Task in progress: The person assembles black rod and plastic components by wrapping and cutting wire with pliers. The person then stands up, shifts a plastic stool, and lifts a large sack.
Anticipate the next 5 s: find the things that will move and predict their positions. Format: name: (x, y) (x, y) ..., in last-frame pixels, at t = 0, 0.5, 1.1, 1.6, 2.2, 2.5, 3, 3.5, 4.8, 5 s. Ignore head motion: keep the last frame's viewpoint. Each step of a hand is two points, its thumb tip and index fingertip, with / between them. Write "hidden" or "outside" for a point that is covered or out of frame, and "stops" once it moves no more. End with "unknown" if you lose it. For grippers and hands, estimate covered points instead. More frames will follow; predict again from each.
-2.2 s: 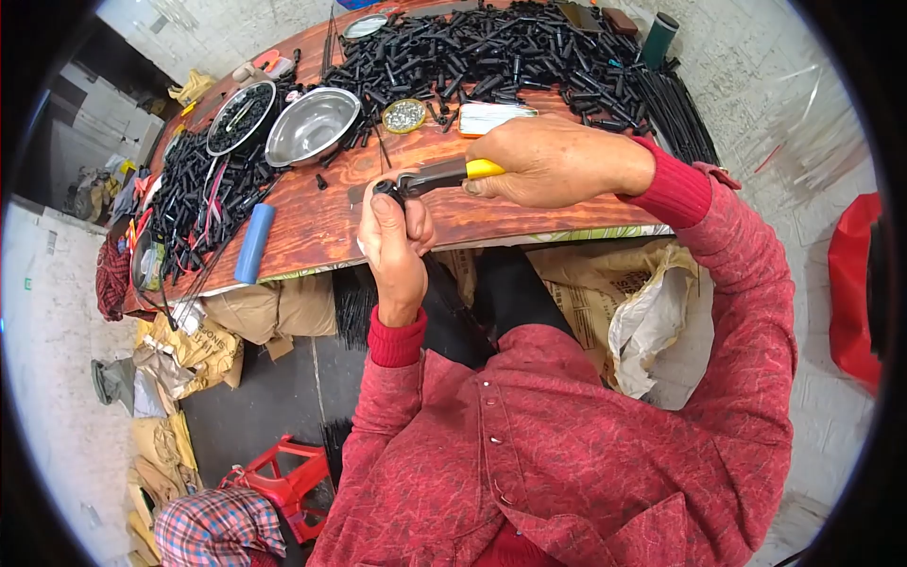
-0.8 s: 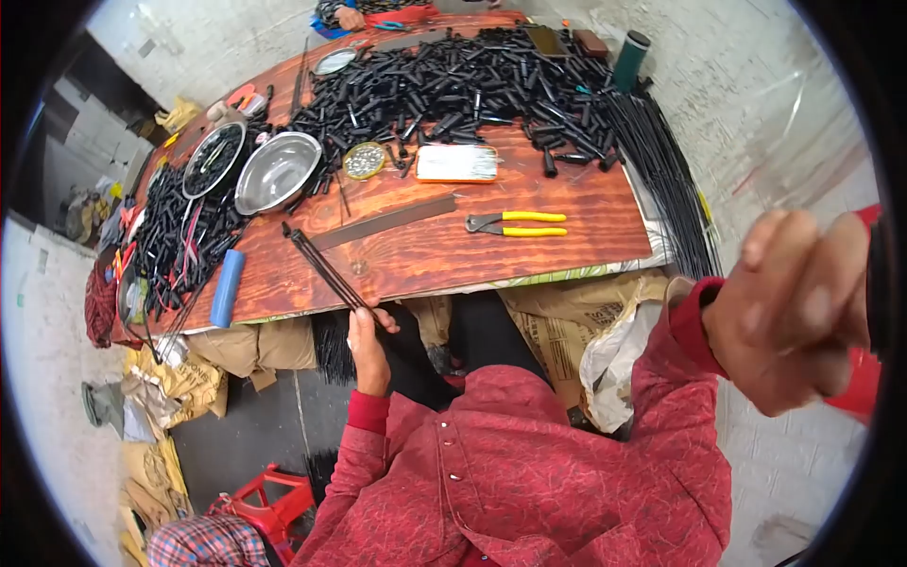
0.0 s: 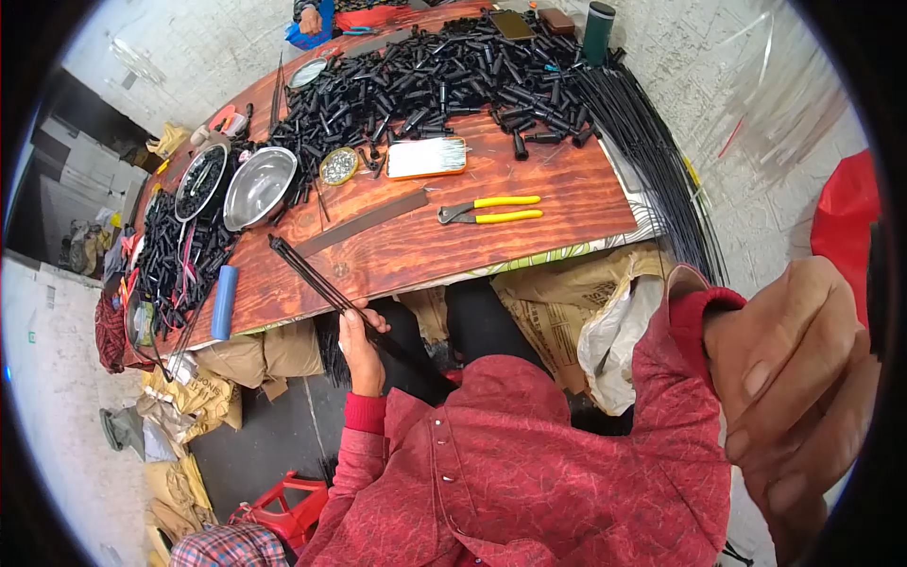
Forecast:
black rod assembly: (344, 306) (351, 304) (346, 305) (328, 318) (302, 400) (341, 417) (302, 453) (318, 451) (299, 486) (292, 480)
thin black cord: hidden (714, 502) (428, 234) (554, 145) (529, 175) (538, 166) hidden hidden (526, 174) (526, 174)
left hand: (346, 311)/(366, 303) (357, 307)/(375, 298) (362, 303)/(375, 296) (328, 320)/(345, 312) (257, 412)/(265, 393) (261, 455)/(262, 440) (255, 492)/(253, 477) (273, 486)/(275, 475) (243, 533)/(249, 526) (225, 538)/(209, 513)
right hand: (760, 512)/(770, 455) (726, 486)/(734, 444) (561, 177)/(555, 182) (584, 157)/(582, 151) (583, 171)/(578, 153) (589, 164)/(580, 147) (449, 242)/(437, 230) (381, 459)/(363, 445) (400, 456)/(391, 447) (391, 439)/(381, 433)

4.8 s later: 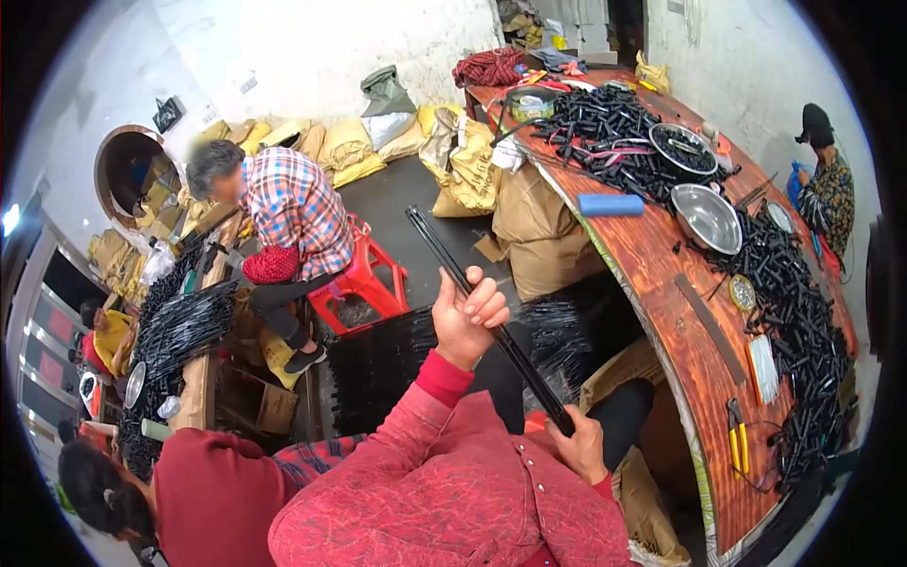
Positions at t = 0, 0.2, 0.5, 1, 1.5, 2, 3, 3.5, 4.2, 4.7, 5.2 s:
black rod assembly: (489, 320) (494, 319) (494, 331) (481, 352) (518, 271) (555, 342) stops
left hand: (444, 266)/(470, 280) (428, 242)/(463, 226) (418, 229)/(429, 210) (443, 238)/(458, 226) (584, 321)/(597, 320) (520, 344)/(514, 335) (502, 385)/(494, 374) (513, 369)/(516, 355) (544, 308)/(553, 299) (513, 344)/(517, 332) (513, 363)/(518, 357)
right hand: (551, 423)/(557, 412) (564, 411)/(570, 401) (571, 410)/(574, 401) (569, 423)/(574, 416) (561, 391)/(573, 379) (631, 404)/(631, 396) (589, 424)/(590, 422) (609, 438)/(605, 442) (619, 426)/(613, 433) (619, 421)/(614, 429) (648, 390)/(641, 386)

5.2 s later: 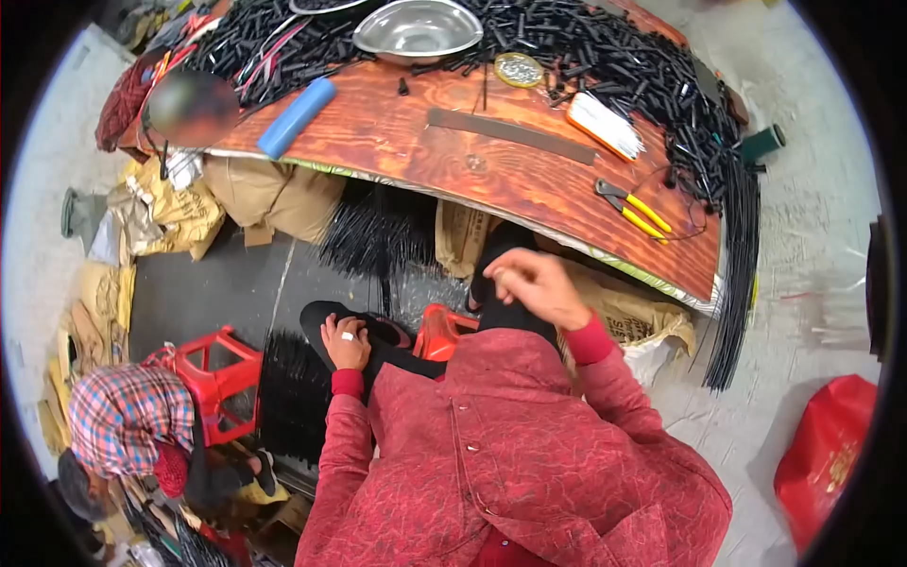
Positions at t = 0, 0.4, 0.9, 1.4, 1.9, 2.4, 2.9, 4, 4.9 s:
left hand: (364, 332)/(362, 323) (369, 334)/(368, 325) (344, 315)/(345, 311) (333, 315)/(334, 314) (373, 357)/(375, 355) (302, 383)/(315, 371) (266, 401)/(275, 394) (162, 271)/(172, 262) (168, 219)/(185, 213)
right hand: (502, 273)/(492, 274) (557, 221)/(551, 218) (435, 181)/(431, 174) (450, 182)/(440, 175) (390, 187)/(403, 167) (256, 208)/(270, 186) (299, 179)/(315, 165) (434, 191)/(461, 196) (246, 333)/(259, 339)

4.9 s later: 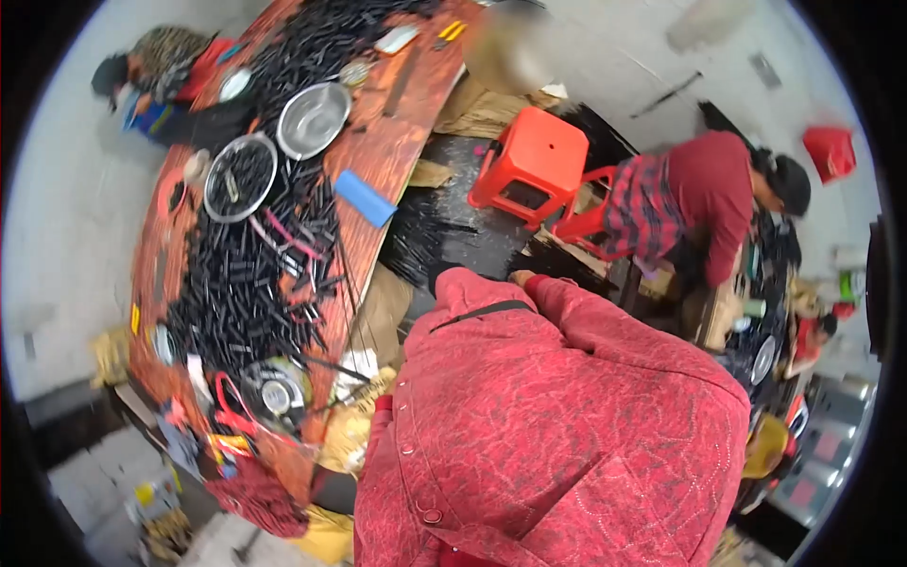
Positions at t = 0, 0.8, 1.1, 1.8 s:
red plastic stool: (536, 163) (536, 163) (540, 157) (537, 120)
large brown sack with white lining: (489, 92) (489, 92) (489, 92) (512, 65)
left hand: (409, 371)/(399, 365) (435, 281)/(428, 274) (452, 196)/(449, 202) (470, 252)/(471, 260)
right hand: (505, 290)/(508, 285) (546, 194)/(546, 198) (533, 172)/(534, 178) (526, 68)/(528, 62)

